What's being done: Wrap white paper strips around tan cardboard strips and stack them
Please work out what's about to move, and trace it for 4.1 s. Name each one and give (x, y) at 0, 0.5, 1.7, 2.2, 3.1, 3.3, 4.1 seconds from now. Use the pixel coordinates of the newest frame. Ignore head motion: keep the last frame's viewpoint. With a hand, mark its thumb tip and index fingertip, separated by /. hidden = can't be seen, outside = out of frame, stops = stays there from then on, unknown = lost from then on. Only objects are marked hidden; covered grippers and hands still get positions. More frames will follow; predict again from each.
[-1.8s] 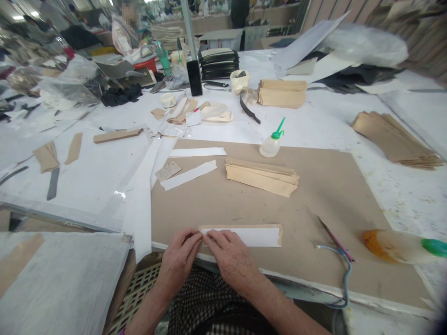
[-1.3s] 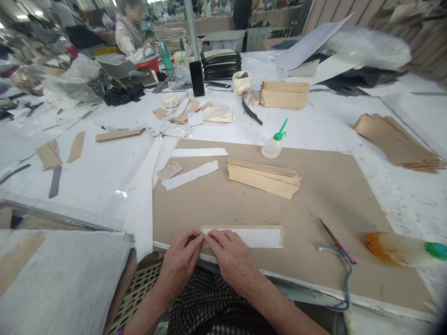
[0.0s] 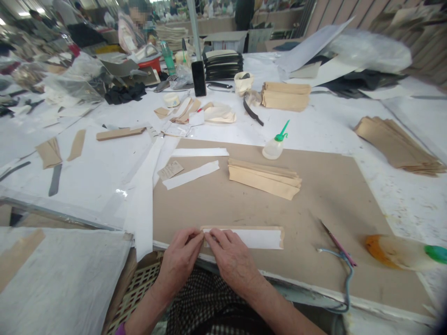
tan strip with white paper lining: (242, 238) (243, 238) (243, 238) (239, 233) (230, 242) (231, 242) (233, 244)
left hand: (200, 243)/(206, 237) (201, 239)/(206, 234) (203, 243)/(207, 237) (201, 239)/(198, 218) (194, 239)/(196, 229) (195, 233)/(196, 234) (194, 233)/(197, 234)
right hand: (214, 250)/(205, 234) (214, 250)/(205, 234) (215, 247)/(208, 242) (210, 239)/(210, 227) (210, 237)/(207, 234) (211, 239)/(205, 231) (212, 235)/(207, 237)

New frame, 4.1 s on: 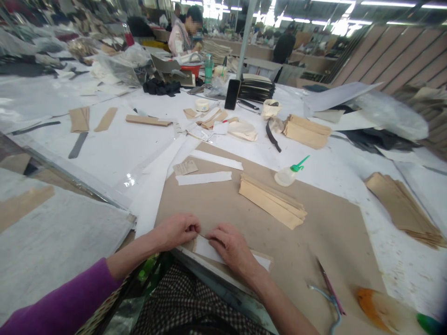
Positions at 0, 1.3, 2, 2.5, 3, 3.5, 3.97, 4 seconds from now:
tan strip with white paper lining: (230, 255) (228, 254) (231, 258) (235, 260) (238, 261) stops
left hand: (195, 233)/(197, 235) (201, 242)/(207, 240) (203, 252)/(216, 243) (213, 257)/(226, 247) (252, 262)/(255, 256) (253, 270)/(258, 261) (237, 264)/(235, 262) (235, 263)/(232, 263)
right hand: (211, 240)/(206, 241) (210, 250)/(208, 244) (243, 261)/(237, 255) (247, 265)/(241, 256) (257, 265)/(253, 258) (266, 272)/(264, 266) stops

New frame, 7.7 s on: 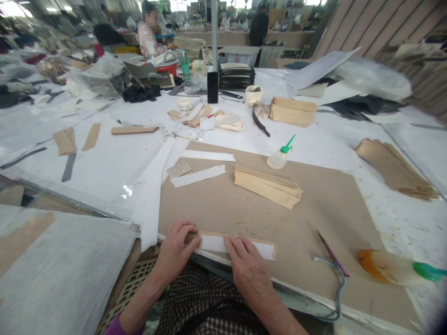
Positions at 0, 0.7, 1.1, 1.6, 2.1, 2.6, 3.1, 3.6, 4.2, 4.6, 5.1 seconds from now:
tan strip with white paper lining: (233, 246) (236, 247) (237, 247) (231, 246) (231, 246) (243, 256) (269, 282) (276, 276) (275, 230) (271, 210) (267, 184)
left hand: (197, 236)/(197, 233) (199, 235)/(199, 237) (199, 233)/(195, 233) (196, 233)/(196, 236) (194, 232)/(192, 233) (213, 241)/(212, 231) (261, 281)/(253, 268) (260, 270)/(250, 265) (238, 217)/(232, 212) (234, 190)/(233, 195) (242, 170)/(239, 172)
right hand: (234, 254)/(225, 238) (237, 255)/(226, 241) (225, 235)/(220, 232) (212, 242)/(203, 232) (233, 246)/(228, 246) (223, 262)/(214, 235) (318, 283)/(290, 254) (350, 270)/(327, 266) (328, 237)/(318, 235) (317, 213)/(307, 219) (301, 191)/(299, 191)

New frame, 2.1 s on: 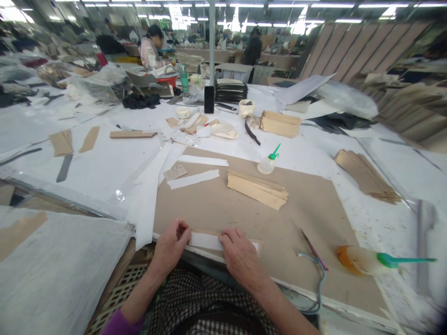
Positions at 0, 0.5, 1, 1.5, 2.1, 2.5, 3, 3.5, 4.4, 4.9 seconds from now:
tan strip with white paper lining: (223, 243) (232, 244) (253, 264) (260, 261) (262, 225) (259, 208) (257, 186) (260, 185) (263, 184) (268, 184)
left hand: (189, 230)/(186, 231) (206, 229)/(206, 224) (247, 263)/(241, 256) (247, 257)/(239, 256) (229, 212)/(224, 209) (226, 190)/(225, 196) (234, 174)/(231, 176) (237, 175)/(233, 179) (244, 179)/(242, 174) (252, 173)/(248, 172)
right hand: (225, 243)/(220, 243) (214, 250)/(207, 228) (290, 258)/(271, 239) (316, 249)/(301, 250) (306, 230)/(299, 230) (297, 210)/(290, 217) (286, 193)/(285, 193) (259, 193)/(251, 188) (250, 183)/(243, 180) (258, 175)/(251, 177)

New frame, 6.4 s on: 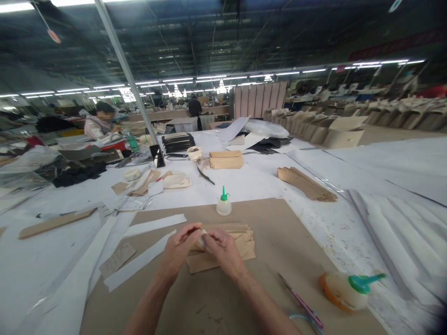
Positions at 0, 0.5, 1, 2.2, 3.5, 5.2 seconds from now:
tan strip with white paper lining: (217, 243) (217, 246) (216, 246) (214, 248) (191, 255) (207, 275)
left hand: (198, 231)/(200, 226) (200, 236)/(202, 232) (199, 235)/(200, 233) (199, 232)/(198, 239) (153, 248)/(153, 246) (169, 272)/(166, 269)
right hand: (205, 234)/(202, 245) (203, 236)/(197, 241) (202, 237)/(196, 242) (200, 240)/(198, 250) (243, 239)/(235, 239) (260, 271)/(254, 275)

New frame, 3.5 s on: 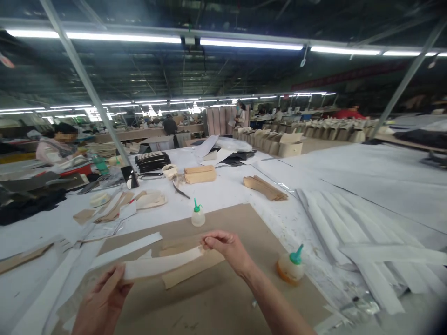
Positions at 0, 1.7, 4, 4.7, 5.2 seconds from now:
tan strip with white paper lining: (164, 263) (182, 278) hidden hidden (186, 247)
left hand: (125, 264)/(125, 264) (142, 285)/(139, 284) unknown
right hand: (206, 237)/(202, 240) (222, 262)/(220, 268) unknown

